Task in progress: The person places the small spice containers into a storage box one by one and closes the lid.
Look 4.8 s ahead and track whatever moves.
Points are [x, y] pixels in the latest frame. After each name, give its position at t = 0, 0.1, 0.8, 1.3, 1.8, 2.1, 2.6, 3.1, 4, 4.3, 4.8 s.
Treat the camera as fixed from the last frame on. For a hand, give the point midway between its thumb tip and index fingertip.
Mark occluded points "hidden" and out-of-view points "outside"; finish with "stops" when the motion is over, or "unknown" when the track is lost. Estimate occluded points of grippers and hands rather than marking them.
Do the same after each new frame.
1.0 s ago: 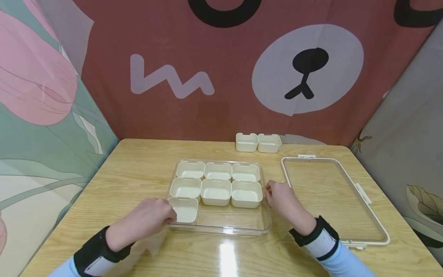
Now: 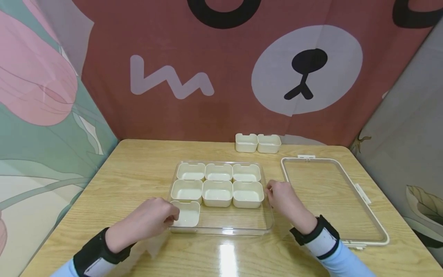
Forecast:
left hand: [173, 221] [173, 221] [181, 197] [199, 175] [215, 164] [223, 157] [236, 149] [243, 143] [245, 141] [242, 143] [241, 144]

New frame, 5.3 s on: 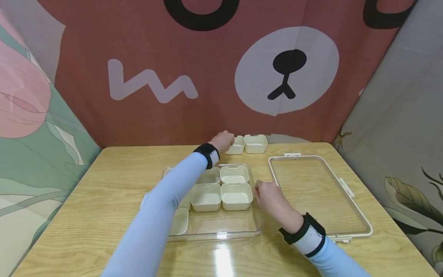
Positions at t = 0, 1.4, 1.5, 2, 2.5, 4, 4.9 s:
small cream spice container: [235, 145] [233, 146] [232, 146] [230, 145] [226, 151] [210, 171] [204, 194]
left hand: [229, 143] [228, 143] [226, 144] [224, 147] [218, 155] [196, 178] [189, 201]

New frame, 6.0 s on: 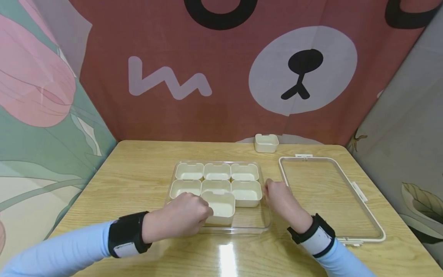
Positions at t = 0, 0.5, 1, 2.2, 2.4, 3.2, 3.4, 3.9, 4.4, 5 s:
left hand: [198, 217] [200, 219] [202, 222] [207, 221] [208, 222] [208, 222] [209, 223] [224, 208] [242, 180] [251, 160]

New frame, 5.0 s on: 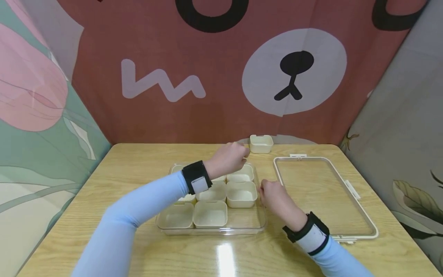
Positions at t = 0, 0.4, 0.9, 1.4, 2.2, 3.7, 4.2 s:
small cream spice container: [261, 144] [261, 144] [261, 144] [264, 144] [265, 144] [266, 139] [266, 135]
left hand: [246, 160] [254, 150] [253, 141] [259, 142] [260, 143] [262, 139] [259, 136]

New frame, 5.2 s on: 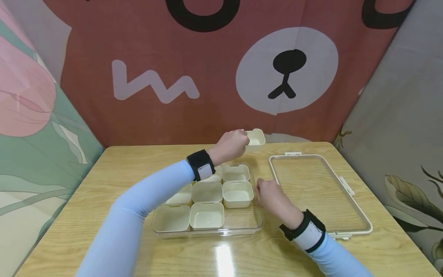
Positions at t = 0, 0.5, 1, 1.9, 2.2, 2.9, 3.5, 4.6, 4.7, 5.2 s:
small cream spice container: [254, 140] [251, 148] [248, 154] [241, 169] [239, 174] [240, 189] [243, 200] [245, 212] stops
left hand: [244, 145] [242, 154] [237, 161] [229, 177] [226, 181] [227, 196] [229, 211] [231, 221] stops

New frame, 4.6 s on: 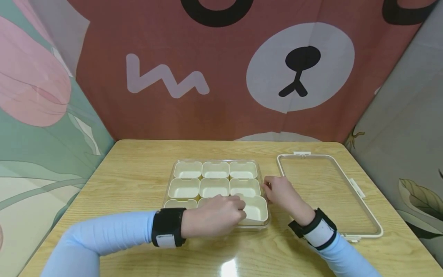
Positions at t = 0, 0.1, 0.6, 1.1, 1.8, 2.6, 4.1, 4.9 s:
left hand: [237, 218] [237, 219] [238, 218] [241, 219] [236, 217] [237, 220] [233, 225] [224, 203]

